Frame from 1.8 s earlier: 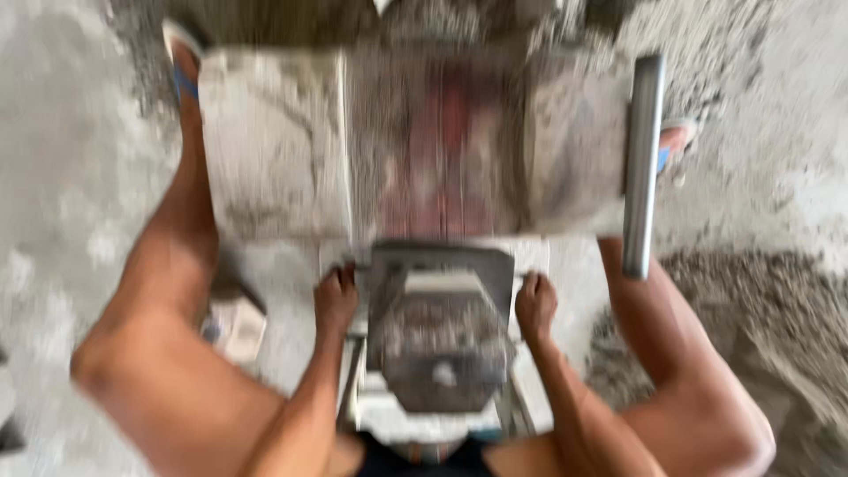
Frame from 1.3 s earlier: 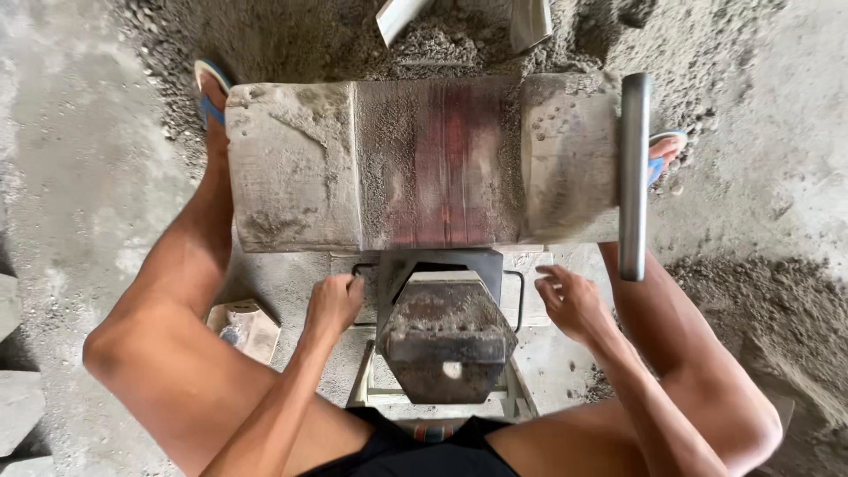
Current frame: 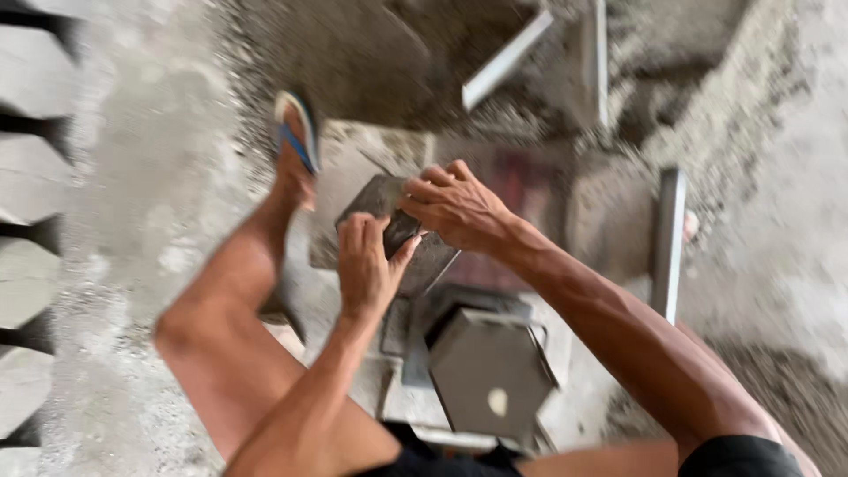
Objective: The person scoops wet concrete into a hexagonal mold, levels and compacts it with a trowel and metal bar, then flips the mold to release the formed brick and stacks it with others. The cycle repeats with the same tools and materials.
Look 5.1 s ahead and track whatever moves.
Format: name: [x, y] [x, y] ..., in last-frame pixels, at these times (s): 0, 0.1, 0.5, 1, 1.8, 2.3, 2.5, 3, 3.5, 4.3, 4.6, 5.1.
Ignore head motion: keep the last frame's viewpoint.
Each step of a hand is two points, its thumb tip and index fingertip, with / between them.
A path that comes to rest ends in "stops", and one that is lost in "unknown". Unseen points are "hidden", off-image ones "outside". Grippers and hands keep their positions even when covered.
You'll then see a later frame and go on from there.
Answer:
hexagonal metal press lid with handle: [395, 236] [376, 220] [349, 218] [361, 210] stops
fresh hexagonal concrete brick: [490, 375] [490, 375] [490, 375] [493, 388] [382, 60] hidden hidden hidden hidden outside outside outside
left hand: [421, 248]/[391, 229] [400, 223]/[367, 216] [373, 219]/[348, 216] [409, 337]/[452, 332] [85, 42]/[246, 7] unknown
right hand: [425, 234]/[411, 218] [399, 207]/[387, 201] [387, 208]/[358, 173] [587, 359]/[553, 336] outside unknown

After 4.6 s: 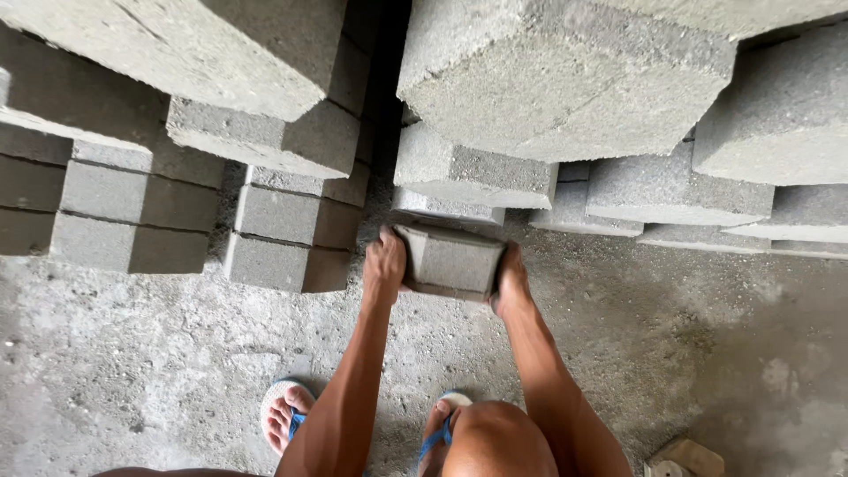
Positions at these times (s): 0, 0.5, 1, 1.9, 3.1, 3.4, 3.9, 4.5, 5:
fresh hexagonal concrete brick: [450, 260] [448, 245] [449, 247] [450, 236] [450, 236] hidden hidden hidden hidden
black hexagonal base plate: [448, 293] [445, 274] [447, 275] [430, 294] hidden hidden hidden hidden outside
left hand: [398, 251]/[389, 242] [407, 286]/[381, 240] [406, 259]/[389, 245] [373, 297]/[384, 290] unknown
right hand: [509, 248]/[499, 260] [505, 232]/[494, 251] [504, 237]/[493, 251] [485, 304]/[476, 301] unknown

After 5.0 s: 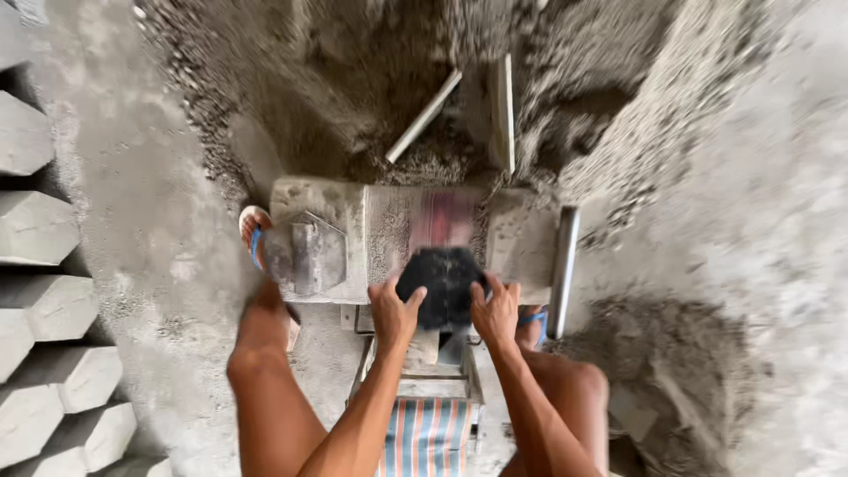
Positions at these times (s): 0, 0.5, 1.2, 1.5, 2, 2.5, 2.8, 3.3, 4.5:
square steel mold with hexagonal cavity: [437, 351] [437, 351] [437, 351] [437, 351] [431, 363] [438, 285] [433, 254] stops
black hexagonal base plate: [441, 288] [434, 267] [435, 257] stops
flat metal scraper blade: [424, 117] [424, 117] [424, 117] [424, 117] [424, 117] [424, 117] [424, 117] [443, 85] [392, 52]
flat metal scraper blade: [502, 114] [502, 114] [502, 114] [502, 114] [502, 114] [502, 114] [502, 114] [515, 77] [526, 91]
left hand: [424, 306]/[397, 296] [423, 279]/[395, 260] [386, 356]/[391, 351] [365, 315]/[354, 310] [358, 348]/[355, 349] [343, 284]/[337, 277] [338, 263]/[333, 255] [427, 145]/[414, 115] [389, 87]/[386, 87]
right hand: [475, 301]/[486, 288] [456, 273]/[476, 256] [477, 363]/[472, 344] [490, 337]/[506, 324] [504, 357]/[501, 367] [530, 292]/[520, 288] [520, 252]/[521, 251] [512, 132]/[529, 123] [520, 98]/[528, 98]

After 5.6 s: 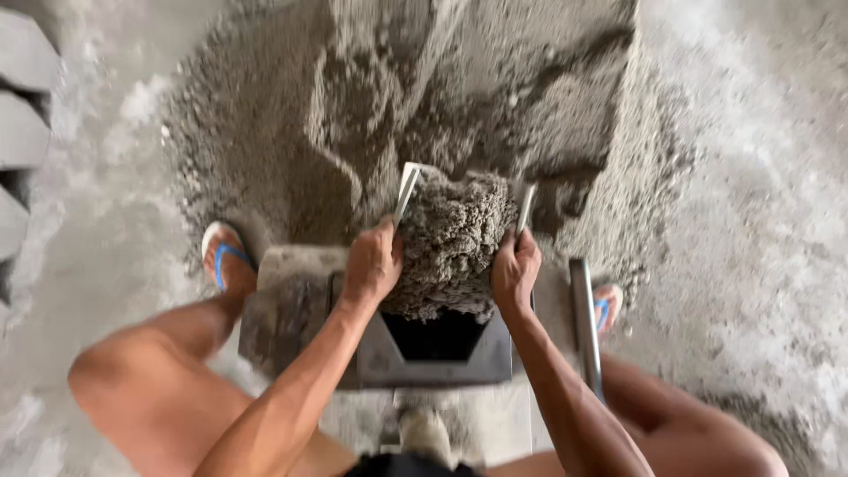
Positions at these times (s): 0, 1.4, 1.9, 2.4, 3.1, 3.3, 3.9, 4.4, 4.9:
flat metal scraper blade: [405, 199] [457, 289] [375, 182] [400, 245] [451, 267] [445, 271] [401, 248] [413, 249] [321, 249]
flat metal scraper blade: [525, 212] [436, 334] [413, 225] [430, 290] [438, 401] [436, 331] [436, 289] [467, 358] [583, 305]
left hand: [396, 236]/[394, 249] [419, 295]/[446, 288] [374, 207]/[365, 194] [378, 301]/[381, 276] [413, 288]/[441, 271] [414, 286]/[442, 266] [387, 310]/[386, 278] [387, 285]/[398, 259] [321, 289]/[319, 268]
right hand: [514, 234]/[505, 255] [471, 343]/[475, 356] [440, 229]/[438, 228] [482, 295]/[453, 289] [483, 385]/[485, 397] [478, 336]/[488, 338] [483, 309]/[465, 298] [521, 361]/[507, 371] [565, 343]/[565, 349]

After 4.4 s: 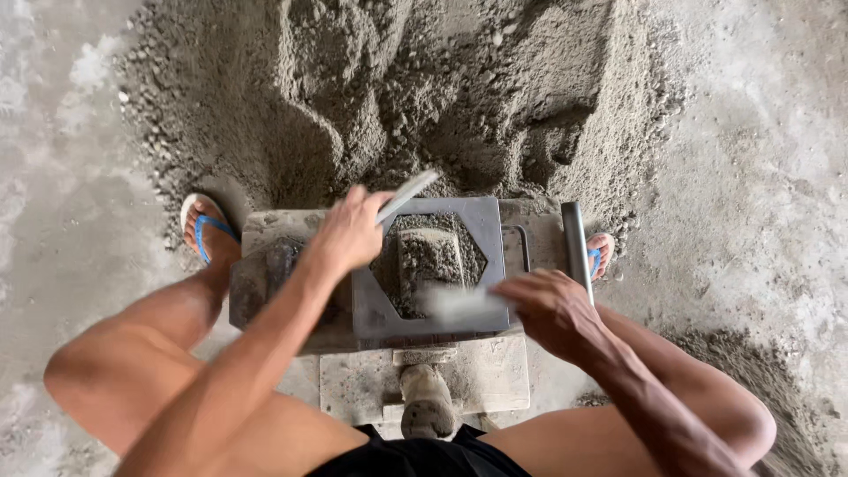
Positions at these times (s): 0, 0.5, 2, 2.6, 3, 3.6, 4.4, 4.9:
flat metal scraper blade: [401, 199] [305, 205] [401, 126] stops
flat metal scraper blade: [464, 305] [579, 246] [482, 125] stops
hexagonal wooden tamper block: hidden hidden hidden [195, 449] [167, 435] [388, 255] [457, 248] [430, 274]
steel bar: [578, 262] [578, 262] [578, 262] hidden hidden [572, 281] [623, 252] [463, 359]
left hand: [376, 235]/[387, 208] [308, 244]/[304, 223] [236, 230]/[228, 239] [221, 422]/[188, 413] [180, 422]/[152, 411] [438, 264]/[407, 222] [495, 275]/[478, 238] [406, 285]/[394, 244]
right hand: [518, 302]/[504, 313] [562, 283]/[562, 290] [480, 230]/[493, 248] outside/[121, 439] [94, 431]/[103, 414] [538, 244]/[559, 217] [606, 218]/[600, 228] [454, 294]/[444, 328]

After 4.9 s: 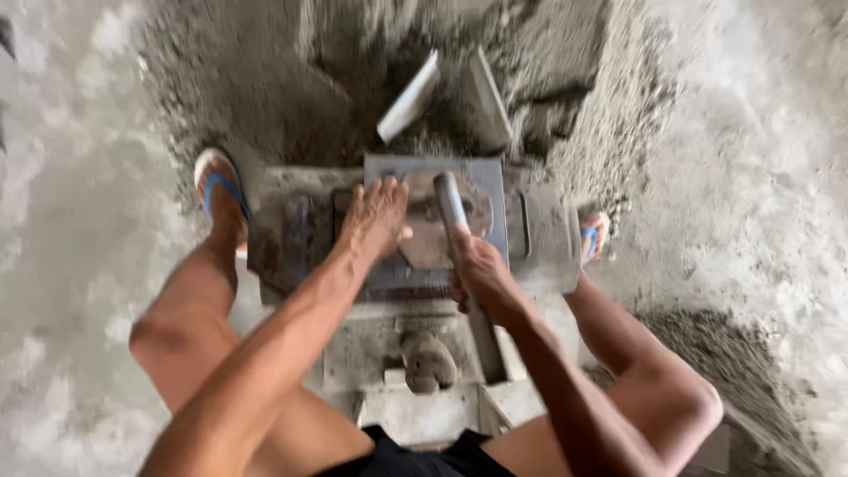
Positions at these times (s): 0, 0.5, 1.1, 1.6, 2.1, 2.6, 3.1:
hexagonal wooden tamper block: [435, 220] [434, 220] [439, 200] [439, 210] [443, 206] [447, 211] [420, 198]
steel bar: [469, 276] [462, 287] [471, 286] [485, 252] [512, 266] [517, 232] [513, 200]
left hand: [412, 229]/[401, 190] [412, 229]/[399, 199] [408, 231]/[399, 200] [409, 232]/[399, 201] [418, 232]/[406, 194] [461, 234]/[449, 193] [431, 217]/[422, 178]
right hand: [462, 215]/[451, 252] [456, 235]/[449, 266] [460, 268]/[458, 302] [476, 234]/[472, 256] [502, 256]/[487, 271] [537, 251]/[543, 246] [461, 176]/[460, 168]

